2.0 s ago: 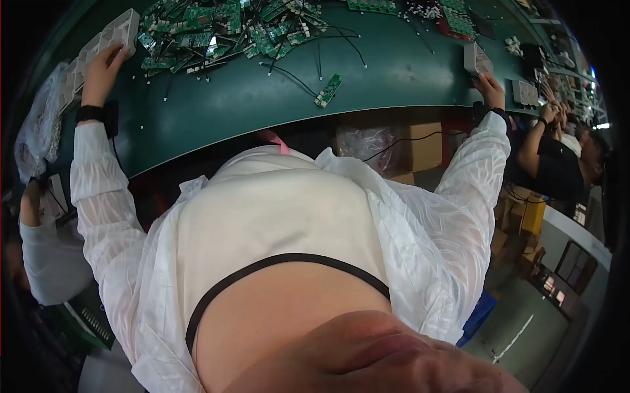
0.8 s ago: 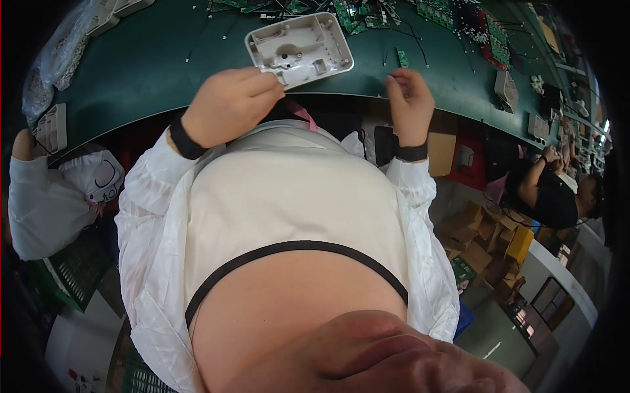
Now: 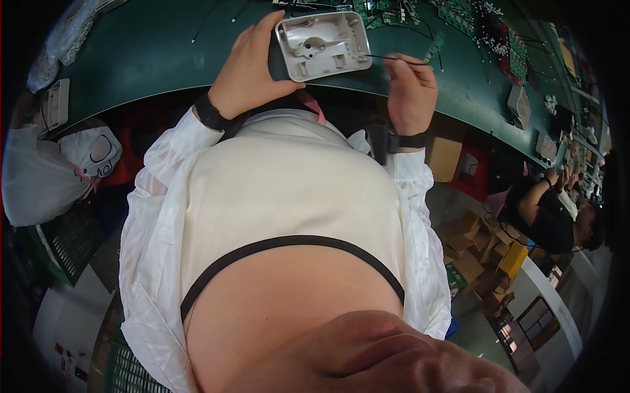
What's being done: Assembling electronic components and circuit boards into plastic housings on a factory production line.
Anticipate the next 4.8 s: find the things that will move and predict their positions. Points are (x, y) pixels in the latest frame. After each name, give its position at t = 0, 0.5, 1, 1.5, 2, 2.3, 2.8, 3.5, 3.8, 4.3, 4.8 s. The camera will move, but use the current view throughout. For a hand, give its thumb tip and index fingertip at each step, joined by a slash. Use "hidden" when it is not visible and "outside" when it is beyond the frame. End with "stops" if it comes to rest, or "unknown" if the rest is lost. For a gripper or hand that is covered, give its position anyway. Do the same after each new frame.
white plastic housing: (324, 45) (328, 49) (321, 52) (317, 49) (305, 48) (301, 48) (296, 46) (471, 123) (521, 120) (517, 99) (518, 101)
white plastic housing: hidden hidden hidden hidden hidden hidden (154, 19) outside outside (271, 21) (284, 38)
green circuit board with wire: (434, 47) (375, 39) (350, 38) (346, 38) (312, 90) (301, 91) (302, 90) (439, 143) hidden hidden hidden
left hand: (299, 79)/(286, 13) (310, 84)/(300, 11) (308, 93)/(297, 12) (294, 95)/(278, 14) (286, 88)/(275, 6) (281, 90)/(263, 16) (283, 92)/(268, 22) (177, 30)/(162, 12) (176, 26)/(168, 19) (220, 64)/(226, 52) (240, 80)/(247, 67)
right hand: (398, 63)/(398, 57) (340, 60)/(342, 54) (320, 67)/(324, 60) (355, 54)/(364, 39) (319, 99)/(318, 85) (311, 101)/(308, 92) (309, 86)/(306, 73) (450, 144)/(449, 134) (498, 120)/(499, 115) (508, 115)/(508, 110) (497, 77)/(497, 72)

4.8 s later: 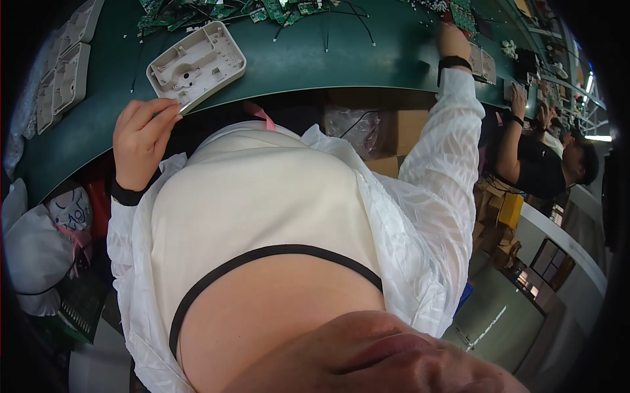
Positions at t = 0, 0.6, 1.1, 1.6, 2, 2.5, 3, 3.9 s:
white plastic housing: (196, 67) (189, 73) (190, 71) (189, 78) (170, 82) (145, 102) (149, 104) (176, 93)
green circuit board with wire: hidden hidden (371, 30) outside (258, 11) (197, 46) (200, 52) (207, 52)
left hand: (173, 118)/(174, 105) (170, 122)/(172, 110) (175, 109)/(149, 71) (193, 117)/(152, 64) (189, 118)/(140, 68) (191, 139)/(116, 89) (194, 142)/(120, 91) (206, 120)/(154, 63)
right hand: (441, 31)/(440, 26) outside (360, 17)/(363, 16) outside (216, 49)/(209, 44) (203, 79)/(186, 82) (201, 87)/(185, 89) (200, 88)/(192, 87)

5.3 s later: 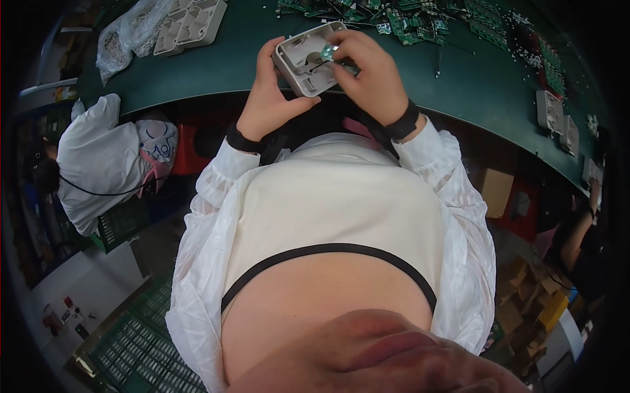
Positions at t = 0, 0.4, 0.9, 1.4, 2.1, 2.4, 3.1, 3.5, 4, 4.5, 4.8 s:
white plastic housing: (313, 59) (303, 56) (298, 57) (294, 53) (308, 49) (311, 48) (508, 84) (532, 108) (541, 106) (534, 94) (534, 94)
white plastic housing: (202, 22) (202, 22) (202, 22) (202, 22) (202, 22) (202, 22) (202, 22) (202, 22) (201, 17) (298, 41) (325, 52)
green circuit board with wire: (329, 52) (322, 60) (334, 83) (316, 91) (306, 95) (309, 95) (499, 116) hidden hidden hidden hidden
left hand: (315, 99)/(283, 37) (308, 95)/(287, 35) (309, 94)/(295, 33) (304, 91)/(304, 41) (296, 96)/(291, 36) (296, 94)/(290, 32) (302, 55)/(311, 17) (213, 45)/(187, 32) (211, 46)/(197, 40) (271, 86)/(272, 64) (298, 95)/(304, 77)
right hand: (339, 60)/(342, 51) (330, 70)/(325, 58) (338, 88)/(324, 76) (326, 91)/(323, 84) (311, 91)/(310, 81) (319, 92)/(318, 83) (509, 119)/(503, 107) (534, 135)/(530, 125) (542, 125)/(541, 114) (442, 45)/(445, 42) (466, 18)/(459, 12)

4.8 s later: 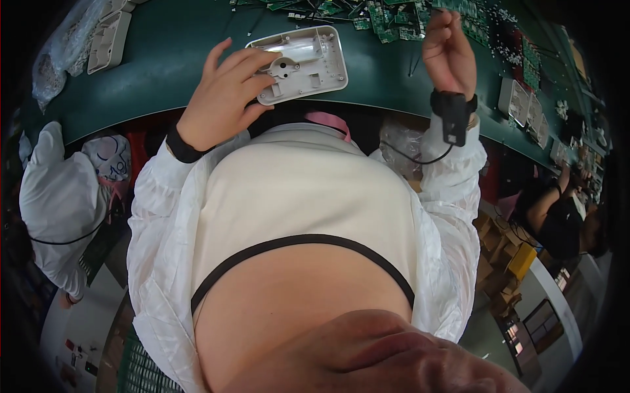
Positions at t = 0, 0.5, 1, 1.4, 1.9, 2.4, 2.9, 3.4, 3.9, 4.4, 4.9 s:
white plastic housing: (297, 64) (297, 64) (307, 58) (309, 57) (309, 58) (311, 58) (310, 57) (308, 54) (317, 45) (309, 52) (318, 73)
green circuit board with wire: (445, 8) (404, 41) (372, 43) (354, 47) (354, 40) (349, 38) (346, 34) (331, 72) (323, 91) (299, 100) (319, 117)
left hand: (262, 105)/(268, 85) (277, 102)/(263, 39) (293, 106)/(263, 28) (299, 102)/(281, 21) (298, 103)/(286, 19) (296, 102)/(287, 16) (292, 98)/(285, 20) (291, 94)/(285, 15) (299, 92)/(285, 14) (286, 102)/(269, 26) (297, 115)/(277, 44)
right hand: (459, 23)/(453, 15) (347, 62)/(345, 52) (331, 70)/(325, 63) (316, 78)/(312, 70) (314, 73)/(312, 63) (310, 78)/(309, 70) (349, 44)/(355, 27) (323, 78)/(323, 54) (328, 101)/(324, 84) (310, 103)/(311, 91) (328, 114)/(320, 105)

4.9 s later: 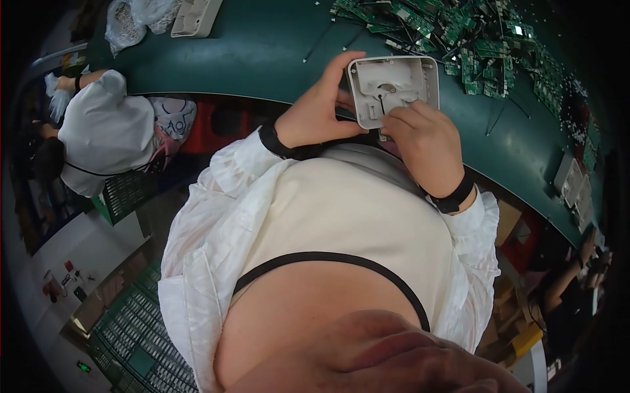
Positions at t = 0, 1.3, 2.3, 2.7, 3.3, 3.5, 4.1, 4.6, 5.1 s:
white plastic housing: (393, 91) (560, 168) (560, 161) stops
white plastic housing: (195, 17) (226, 2) (406, 82) (403, 83) (409, 86) (407, 85) (402, 83) (398, 81) (397, 88)
green circuit board with wire: (384, 136) (553, 194) hidden hidden hidden hidden hidden hidden hidden
green circuit board with wire: hidden hidden hidden (483, 81) (469, 89) (455, 93) (414, 68) (437, 89) (411, 119)
left hand: (363, 128)/(359, 53) (207, 38)/(202, 25) (350, 102)/(366, 91) (372, 102)/(382, 40) (381, 117)/(394, 41) (383, 121)/(390, 46) (382, 115)/(394, 33) (371, 121)/(381, 41) (371, 125)/(380, 47)
right hand: (393, 136)/(387, 124) (555, 194)/(556, 186) (530, 89)/(528, 76) (442, 98)/(444, 88) (421, 100)/(424, 92) (412, 99)/(414, 92) (437, 76)/(438, 65) (441, 99)/(446, 87) (408, 130)/(404, 111)

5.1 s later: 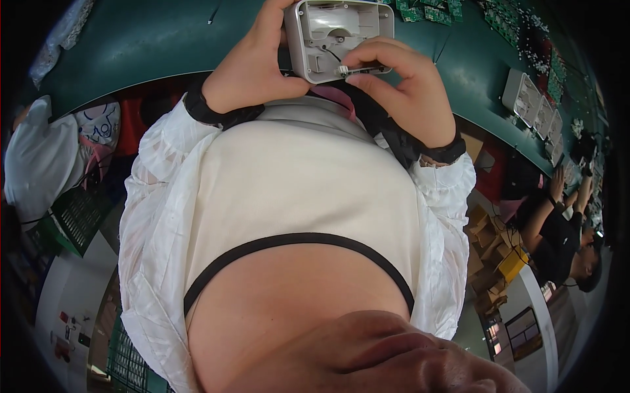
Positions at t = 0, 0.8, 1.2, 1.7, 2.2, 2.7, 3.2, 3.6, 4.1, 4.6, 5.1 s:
white plastic housing: (340, 40) (340, 33) (349, 37) (390, 40) (495, 85) (517, 106) (530, 109) stops
white plastic housing: hidden hidden hidden hidden hidden hidden outside (323, 65) (323, 71) (327, 72) (350, 63)
green circuit board with wire: (358, 70) (330, 80) (335, 85) (388, 90) (486, 110) (512, 131) hidden hidden hidden hidden hidden
green circuit board with wire: hidden hidden hidden hidden hidden (490, 88) (490, 88) (490, 88) (520, 95) (498, 61) (456, 45)
left hand: (313, 82)/outside (314, 75)/outside (316, 81)/(315, 5) outside unknown
right hand: (356, 82)/(349, 62) (349, 92)/(343, 83) (349, 78)/(346, 66) (409, 97)/(401, 82) (493, 112)/(493, 106) (516, 133)/(517, 125) (531, 136)/(532, 130) (528, 134)/(532, 124) (532, 101)/(533, 95) (506, 75)/(505, 67) (473, 57)/(473, 50)

